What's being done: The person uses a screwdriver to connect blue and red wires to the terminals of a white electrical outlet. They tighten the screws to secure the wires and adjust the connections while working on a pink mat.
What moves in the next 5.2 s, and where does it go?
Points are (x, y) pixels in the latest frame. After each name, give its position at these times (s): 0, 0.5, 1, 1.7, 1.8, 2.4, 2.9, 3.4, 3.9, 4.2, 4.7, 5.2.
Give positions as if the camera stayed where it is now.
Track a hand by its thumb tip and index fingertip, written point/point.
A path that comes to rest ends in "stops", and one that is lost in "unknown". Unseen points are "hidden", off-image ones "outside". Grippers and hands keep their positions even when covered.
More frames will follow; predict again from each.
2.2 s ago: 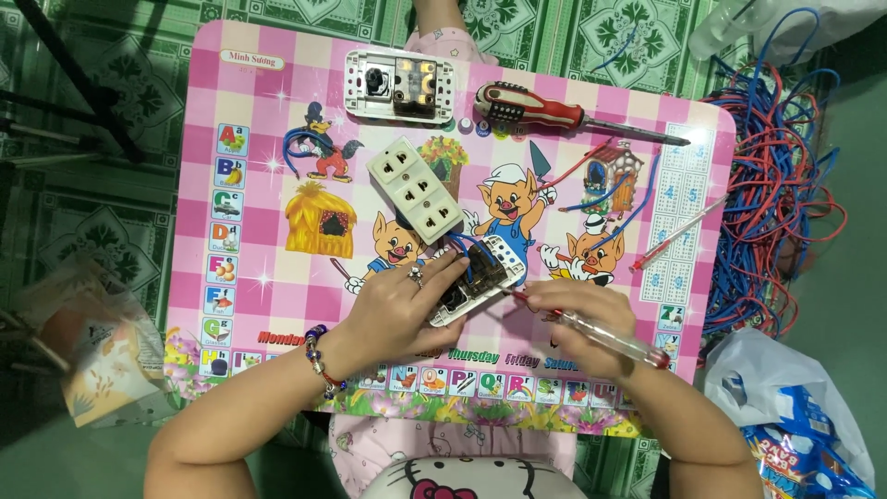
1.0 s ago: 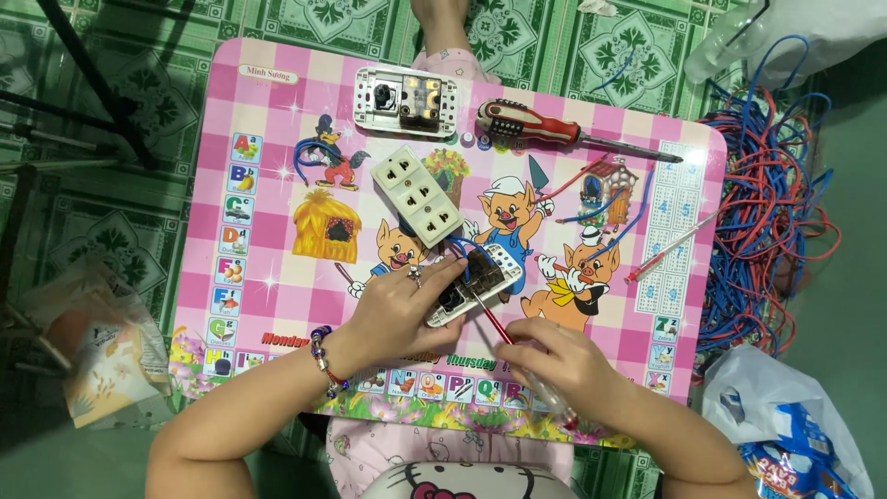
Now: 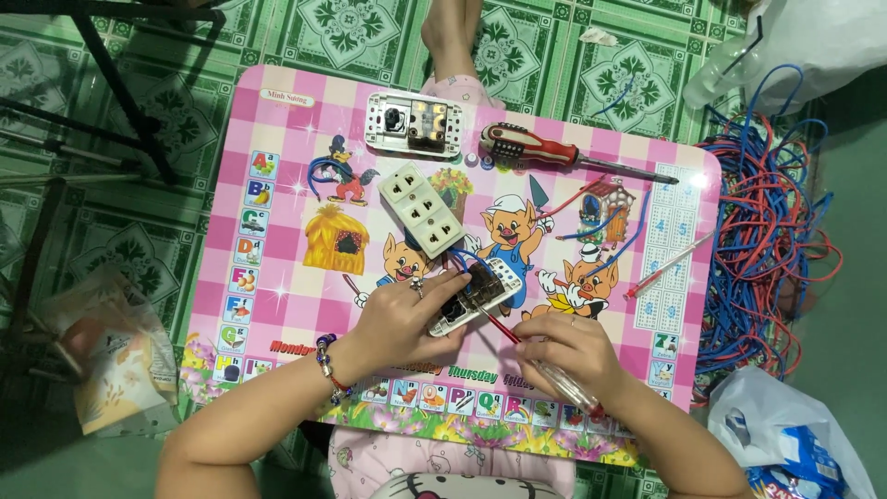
clear-handled red tester screwdriver: (541, 363) (542, 362) (544, 353) (541, 353) (545, 348) (544, 334) (550, 335) (546, 343) (547, 342) (548, 342) (552, 343) (561, 346)
left hand: (464, 328)/(468, 281) (462, 327)/(468, 280) (470, 326)/(483, 298) (469, 324)/(475, 298) (470, 324)/(476, 297) (468, 324)/(473, 300) (469, 324)/(473, 299) (467, 324)/(470, 300) (470, 324)/(473, 297) (468, 323)/(471, 298) (468, 325)/(472, 299) (469, 327)/(468, 293)
right hand: (518, 350)/(518, 354) (522, 349)/(520, 357) (518, 353)/(534, 343) (544, 376)/(525, 341) (542, 352)/(540, 331) (548, 344)/(596, 357) (558, 349)/(583, 363) (555, 360)/(579, 363) (554, 359)/(580, 355) (554, 360)/(575, 362) (555, 360)/(579, 366) (572, 359)/(595, 365)

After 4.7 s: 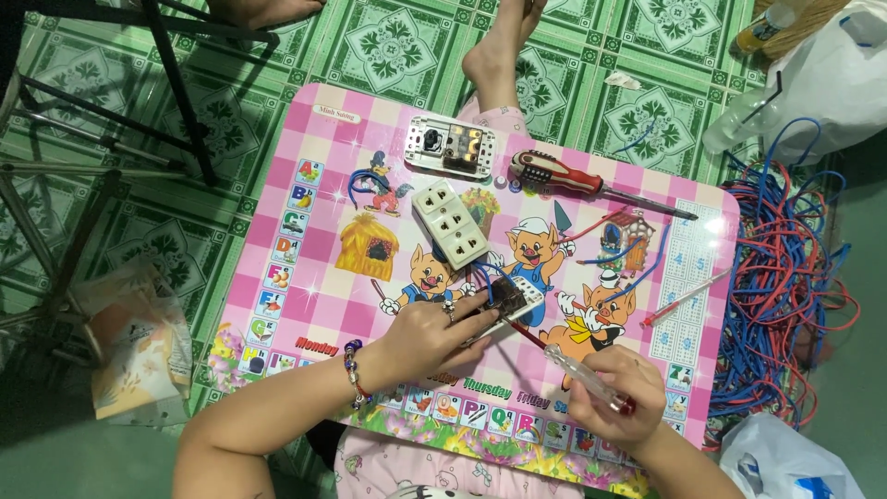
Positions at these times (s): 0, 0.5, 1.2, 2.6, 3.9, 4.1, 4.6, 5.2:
clear-handled red tester screwdriver: (568, 365) (578, 368) (570, 365) (777, 234) (580, 374) (567, 366) stops
right hand: (571, 381)/(594, 389) (587, 381)/(610, 389) (576, 376)/(601, 383) (784, 249)/(796, 237) (617, 407)/(610, 390) (594, 396)/(591, 380) (595, 398)/(599, 383) (588, 387)/(602, 393)

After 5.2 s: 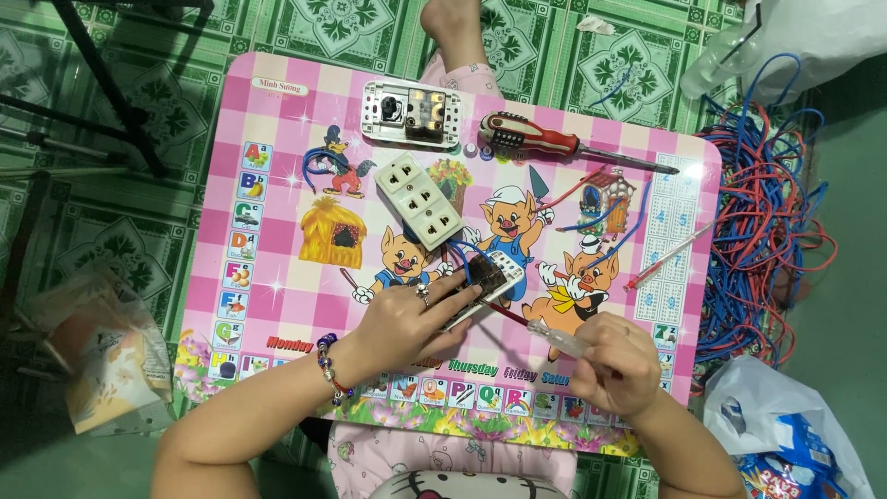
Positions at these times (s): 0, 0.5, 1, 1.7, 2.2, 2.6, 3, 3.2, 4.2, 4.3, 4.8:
clear-handled red tester screwdriver: (557, 338) (565, 339) (554, 338) (558, 341) (549, 344) (535, 349) (544, 351) (548, 351) (528, 324) stops
left hand: (469, 327)/(475, 292) (469, 324)/(471, 285) (469, 325)/(475, 290) (468, 324)/(458, 290) (467, 323)/(458, 294) (467, 323)/(460, 293) (469, 323)/(466, 290) (470, 326)/(471, 290) (459, 299)/(473, 292) (462, 298)/(472, 291) (477, 291)/(469, 289)
right hand: (575, 360)/(590, 363) (571, 348)/(601, 354) (555, 352)/(592, 360) (567, 352)/(596, 360) (558, 356)/(584, 364) (546, 371)/(580, 386) (550, 366)/(573, 371) (550, 363)/(577, 366) (504, 296)/(505, 275) stops

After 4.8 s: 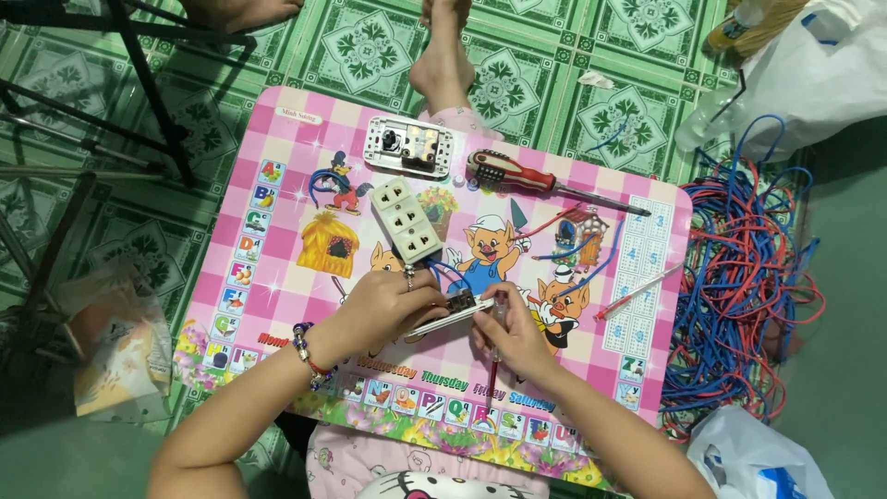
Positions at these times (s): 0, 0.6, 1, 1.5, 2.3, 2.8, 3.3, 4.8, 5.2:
clear-handled red tester screwdriver: (496, 341) (495, 350) (498, 343) (498, 353) (519, 347) (519, 322) (507, 337) (515, 336) (488, 318)
white outlet plate with dark terminals: (449, 313) (452, 308) (451, 308) (445, 307) (469, 324) (465, 331) (452, 328) (459, 306) (444, 294)
cream three-socket strip with blue wires: (406, 220) (406, 220) (406, 220) (402, 214) (399, 223) (399, 215) (394, 207) (337, 234) (338, 241)
left hand: (447, 307)/(440, 306) (523, 260)/(517, 253) (555, 231)/(555, 234) (426, 295)/(449, 280) (442, 297)/(431, 294) (447, 297)/(441, 286) (448, 281)/(438, 264) (393, 290)/(419, 274) (401, 293)/(419, 284)
right hand: (477, 314)/(480, 301) (478, 312)/(481, 301) (478, 315)/(481, 302) (484, 307)/(483, 299) (500, 314)/(503, 308) (501, 314)/(503, 308) (481, 308)/(481, 304) (494, 305)/(492, 277) (484, 296)/(486, 261)

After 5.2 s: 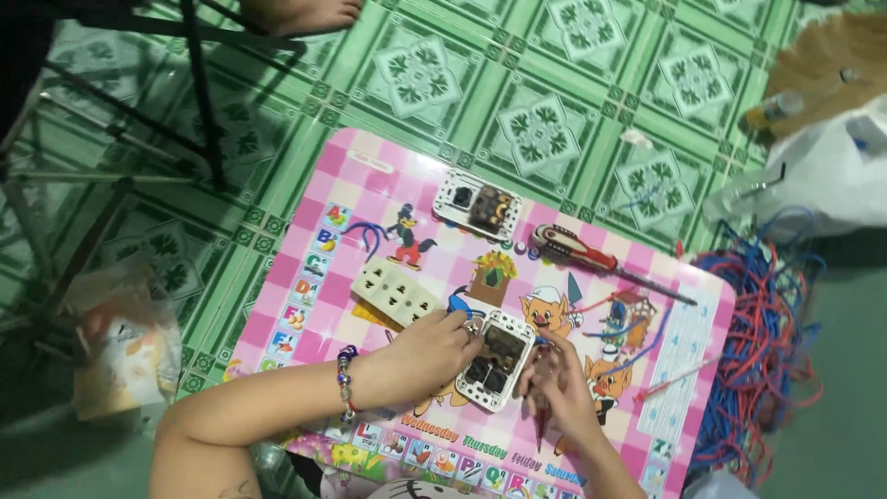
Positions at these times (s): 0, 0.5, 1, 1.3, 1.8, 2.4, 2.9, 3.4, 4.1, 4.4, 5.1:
clear-handled red tester screwdriver: (541, 394) (534, 395) (557, 404) (536, 402) (536, 409) hidden hidden (538, 424) stops
white outlet plate with dark terminals: (495, 360) (485, 352) (492, 354) (484, 356) (482, 358) (489, 351) (484, 366) (482, 384) (483, 387) stops
cream three-socket strip with blue wires: (398, 295) (398, 293) (396, 326) (374, 322) (367, 316) (393, 326) stops
left hand: (453, 353)/(471, 346) (460, 362)/(463, 307) (486, 381)/(490, 332) (463, 327)/(452, 311) (457, 338)/(446, 331) (484, 360)/(467, 355) (482, 368)/(470, 364) (474, 377)/(464, 374) (465, 380)/(460, 374) (466, 380)/(462, 373) (479, 389)/(470, 381)
right hand: (536, 369)/(539, 331) (542, 365)/(527, 337) (556, 364)/(534, 342) (538, 378)/(527, 336) (523, 368)/(528, 349) (460, 407)/(510, 337) (475, 422)/(500, 355) (489, 408)/(491, 343) (508, 391)/(510, 378) (510, 391)/(509, 376) (506, 388)/(499, 369)

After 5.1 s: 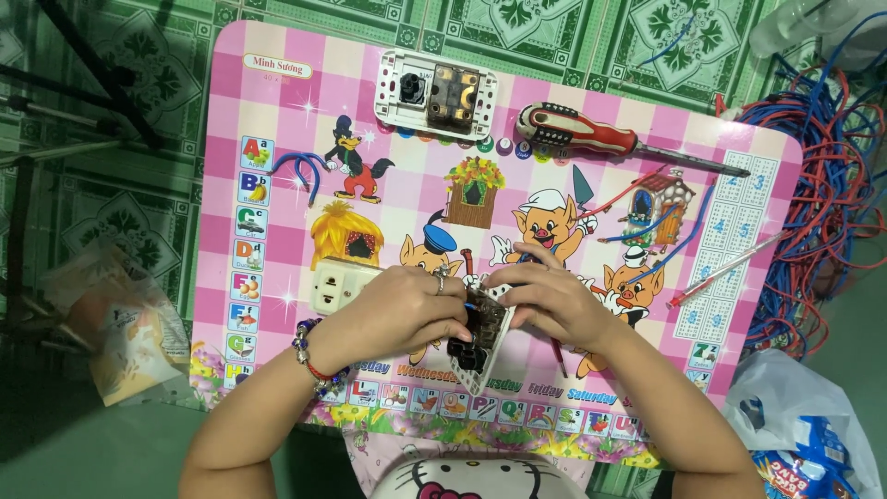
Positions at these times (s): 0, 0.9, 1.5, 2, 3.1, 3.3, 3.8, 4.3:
white outlet plate with dark terminals: (481, 335) (479, 331) (479, 332) (496, 332) (505, 335) (503, 341) (498, 346) (484, 335)
cream three-socket strip with blue wires: (344, 288) (344, 288) (344, 288) (334, 313) (360, 284) (366, 286) (403, 320) (443, 250)
left hand: (474, 333)/(465, 323) (458, 299)/(456, 295) (462, 303)/(471, 297) (483, 320)/(475, 308) (497, 347)/(480, 332) (483, 321)/(486, 316) (479, 399)/(412, 315) (476, 402)/(479, 282)
right hand: (509, 325)/(498, 304) (509, 321)/(502, 303) (509, 322)/(502, 304) (524, 304)/(515, 276) (529, 325)/(527, 296) (524, 323)/(514, 296) (515, 321)/(511, 294) (517, 346)/(506, 303)

